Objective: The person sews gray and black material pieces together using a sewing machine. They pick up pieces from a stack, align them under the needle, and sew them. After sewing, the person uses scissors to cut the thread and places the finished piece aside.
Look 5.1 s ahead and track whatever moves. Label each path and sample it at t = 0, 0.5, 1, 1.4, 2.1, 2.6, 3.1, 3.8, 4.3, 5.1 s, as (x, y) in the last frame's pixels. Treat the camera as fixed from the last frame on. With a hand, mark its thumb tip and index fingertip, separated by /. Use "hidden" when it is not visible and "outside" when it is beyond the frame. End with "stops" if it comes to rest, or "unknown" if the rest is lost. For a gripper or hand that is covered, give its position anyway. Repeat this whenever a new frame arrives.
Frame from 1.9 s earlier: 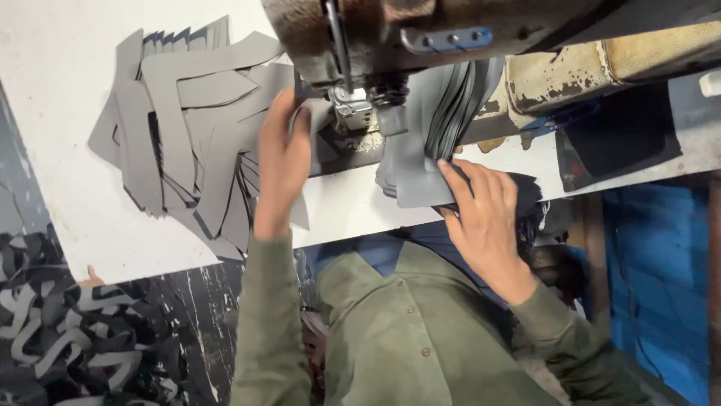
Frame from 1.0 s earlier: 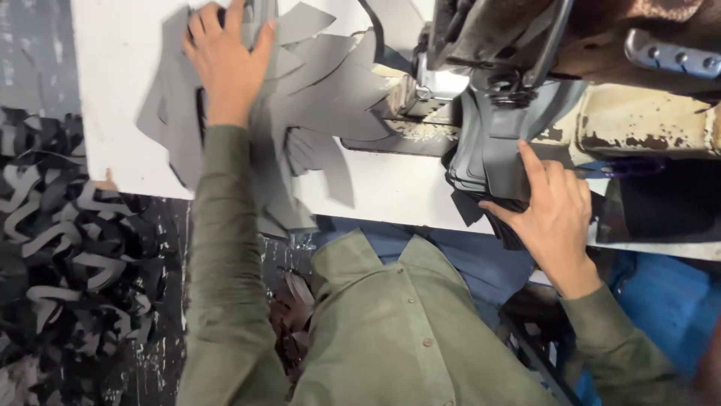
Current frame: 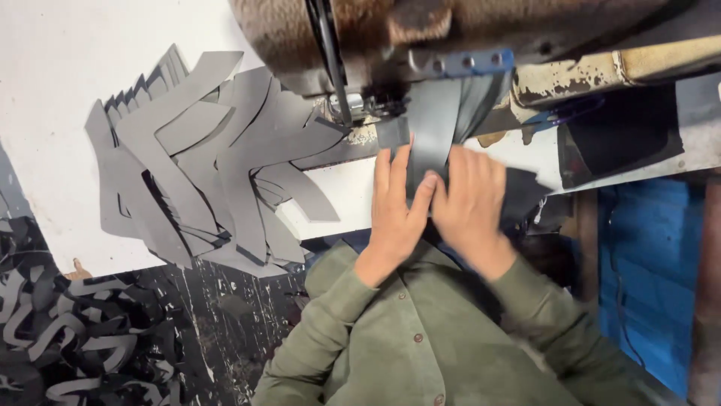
stack of black pieces: (451, 141) (484, 151) (485, 148) (478, 157) (427, 166) stops
gray L-shaped piece: (237, 164) (237, 164) (237, 164) (237, 164) (245, 163) (299, 195) (339, 244) (323, 205) (320, 189) (327, 157)
black L-shaped piece: hidden hidden hidden (490, 134) (404, 202) (328, 194) (322, 150) (305, 147) (301, 135) (309, 169)
left hand: (429, 180)/(408, 141) (509, 201)/(526, 164) (463, 169)/(469, 140) (455, 193)/(452, 157) (247, 185)/(231, 168) (285, 221)/(290, 214) (307, 174)/(336, 153) (316, 132)/(322, 112) (329, 120)/(311, 86) (329, 155)/(312, 124)
right hand: (423, 175)/(443, 161) (489, 206)/(506, 177) (455, 207)/(478, 157) (487, 158)/(496, 155) (409, 226)/(400, 222) (313, 230)/(321, 227) (366, 265)/(363, 256) (326, 232)/(328, 232) (327, 215)/(328, 213) (350, 162)/(351, 158)

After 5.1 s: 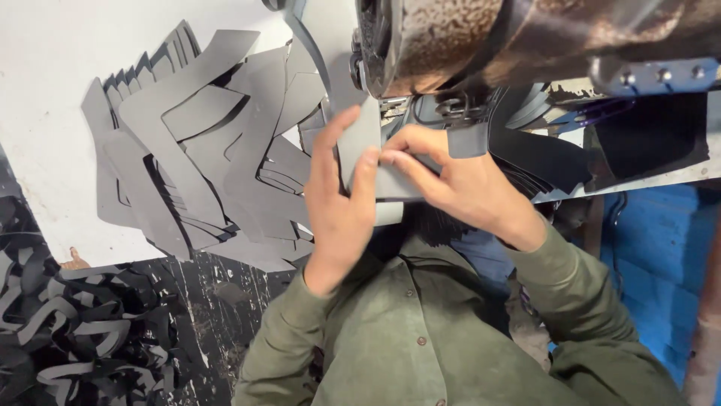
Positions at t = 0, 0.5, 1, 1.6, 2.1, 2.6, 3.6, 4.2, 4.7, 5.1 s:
gray L-shaped piece: (363, 152) (369, 122) (360, 117) (350, 100) (335, 39) (339, 44) hidden hidden hidden hidden
black L-shaped piece: (338, 164) (341, 138) (336, 133) (334, 130) (328, 75) (335, 74) hidden hidden hidden hidden
gray L-shaped piece: (242, 175) (242, 175) (242, 175) (242, 175) (242, 175) (257, 162) (228, 206) (337, 231) (363, 213) (357, 206)
black L-shaped piece: hidden hidden hidden hidden (523, 132) (532, 133) (542, 121) (313, 217) (382, 152) (333, 148)
left hand: (367, 151)/(351, 116) (365, 128)/(348, 101) (356, 112)/(344, 80) (356, 129)/(348, 99) (346, 67)/(337, 45) (259, 185)/(227, 176) (210, 230)/(216, 217) (300, 205)/(319, 184) (343, 172)/(351, 128) (356, 146)/(358, 117)
right hand: (392, 161)/(391, 155) (422, 115)/(418, 108) (385, 154)/(374, 153) (385, 136)/(374, 139) (529, 125)/(538, 110) (549, 119)/(550, 112) (551, 121)/(549, 143) (362, 263)/(365, 254) (366, 254)/(375, 250) (356, 248)/(355, 243)

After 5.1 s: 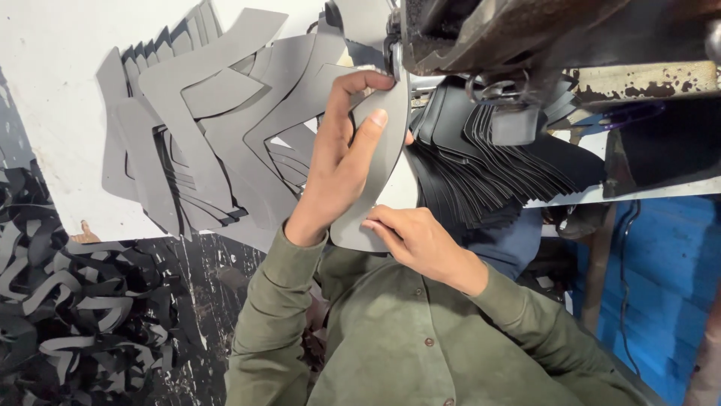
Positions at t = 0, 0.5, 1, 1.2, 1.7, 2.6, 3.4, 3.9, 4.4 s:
gray L-shaped piece: (372, 186) (372, 172) (383, 145) (389, 132) (394, 104) (382, 99) (360, 9) (363, 29) hidden
black L-shaped piece: (351, 124) (348, 120) (354, 109) (365, 166) (358, 117) (354, 115) (354, 52) (349, 49) hidden
gray L-shaped piece: (163, 85) (163, 85) (163, 85) (163, 85) (163, 85) (163, 85) (163, 85) (153, 84) (250, 148)
black L-shaped piece: hidden hidden hidden hidden hidden hidden hidden (552, 129) (403, 148)
left hand: (383, 116)/(387, 86) (394, 108)/(379, 63) (395, 103)/(376, 61) (402, 146)/(382, 100) (388, 104)/(370, 71) (380, 108)/(372, 72) (384, 42)/(381, 22) (191, 96)/(171, 62) (214, 165)/(221, 164)
right hand: (370, 228)/(368, 223) (384, 204)/(382, 197) (407, 172)/(407, 165) (422, 146)/(421, 139) (452, 96)/(467, 79) (413, 120)/(407, 120) (487, 88)/(491, 99) (547, 109)/(551, 108) (420, 171)/(414, 165)

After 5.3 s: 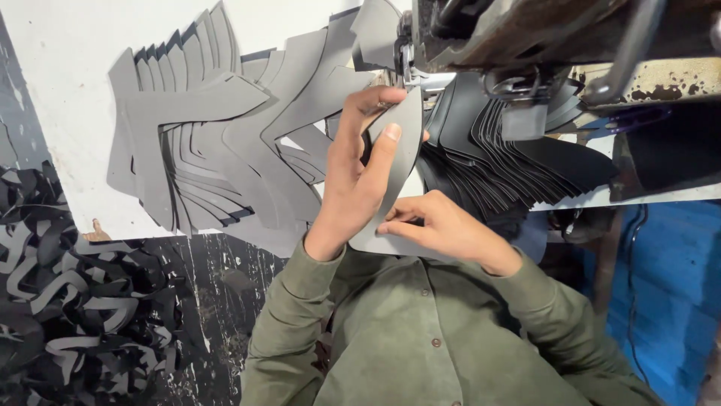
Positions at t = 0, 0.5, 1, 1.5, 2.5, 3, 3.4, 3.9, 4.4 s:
gray L-shaped piece: (392, 180) (377, 176) (392, 161) (398, 124) (387, 106) (383, 78) (366, 16) (380, 23) hidden
black L-shaped piece: (367, 141) (354, 104) (363, 101) (371, 145) (359, 117) (358, 89) (355, 51) (360, 34) hidden
gray L-shaped piece: (242, 141) (242, 141) (242, 141) (242, 141) (242, 141) (242, 141) (242, 141) (255, 123) (267, 149)
black L-shaped piece: hidden hidden hidden hidden hidden hidden hidden (541, 139) (544, 115)
left hand: (393, 129)/(399, 97) (387, 90)/(380, 64) (398, 91)/(384, 59) (404, 135)/(390, 106) (387, 104)/(381, 79) (390, 88)/(387, 58) (385, 35)/(382, 20) (268, 131)/(232, 121) (248, 170)/(253, 162)
right hand: (384, 232)/(386, 230) (383, 209)/(377, 208) (414, 172)/(407, 164) (432, 114)/(438, 101) (413, 137)/(404, 137) (415, 108)/(414, 108) (464, 89)/(451, 92) (533, 136)/(549, 124) (547, 116)/(548, 116)

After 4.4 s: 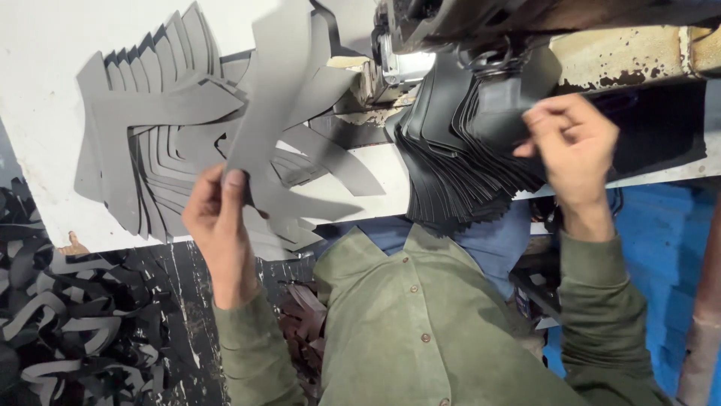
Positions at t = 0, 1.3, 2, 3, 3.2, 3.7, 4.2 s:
gray L-shaped piece: (254, 152) (369, 175) (367, 163) (394, 102) (390, 93) (378, 111) (368, 97)
black L-shaped piece: (524, 107) (340, 127) (338, 105) (353, 124) (346, 103) (345, 106) (341, 114)
left hand: (236, 174)/(241, 167) (369, 111)/(373, 82) (377, 93)/(366, 58) (388, 114)/(372, 86) (375, 88)/(364, 56) (376, 81)/(366, 55) (368, 115)/(361, 75)
right hand: (527, 108)/(528, 108) (364, 224)/(360, 223) (377, 199)/(381, 193) (431, 99)/(439, 83) (438, 98)/(443, 85) (401, 125)/(394, 124) (403, 115)/(395, 117)

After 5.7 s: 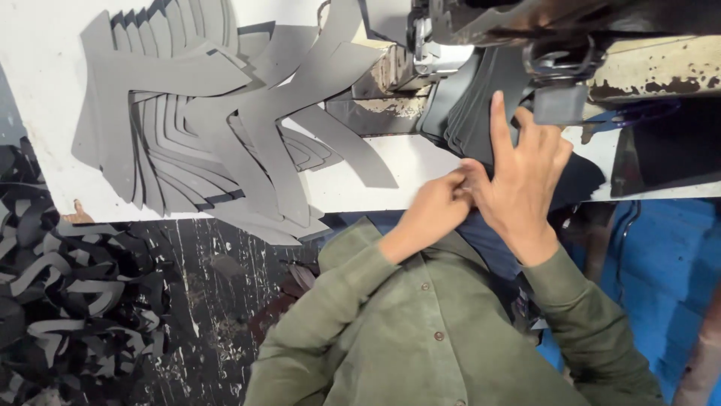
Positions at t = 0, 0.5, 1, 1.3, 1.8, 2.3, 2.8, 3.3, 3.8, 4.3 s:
stack of black pieces: (487, 124) (491, 130) (501, 144) stops
gray L-shaped piece: (259, 113) (259, 113) (259, 113) (263, 107) (268, 114) (366, 175) (401, 160) (388, 152) (392, 151) (404, 126)
black L-shaped piece: hidden hidden (496, 151) (493, 154) (458, 156) (391, 158) (428, 101) (365, 82) (370, 81) (381, 142)
left hand: (476, 193)/(476, 189) (334, 137)/(320, 112) (404, 176)/(399, 142) (271, 128)/(267, 112) (271, 126)/(263, 116) (354, 172)/(365, 157) (404, 128)/(409, 73) (399, 77)/(400, 39) (416, 73)/(408, 27) (412, 130)/(400, 91)
right hand: (456, 158)/(499, 97) (491, 136)/(529, 116) (507, 157)/(516, 158) (521, 158)/(524, 152) (447, 199)/(445, 194) (389, 208)/(391, 199) (396, 213)/(396, 211) (382, 195)/(380, 195) (401, 182)/(398, 176) (436, 140)/(430, 131)

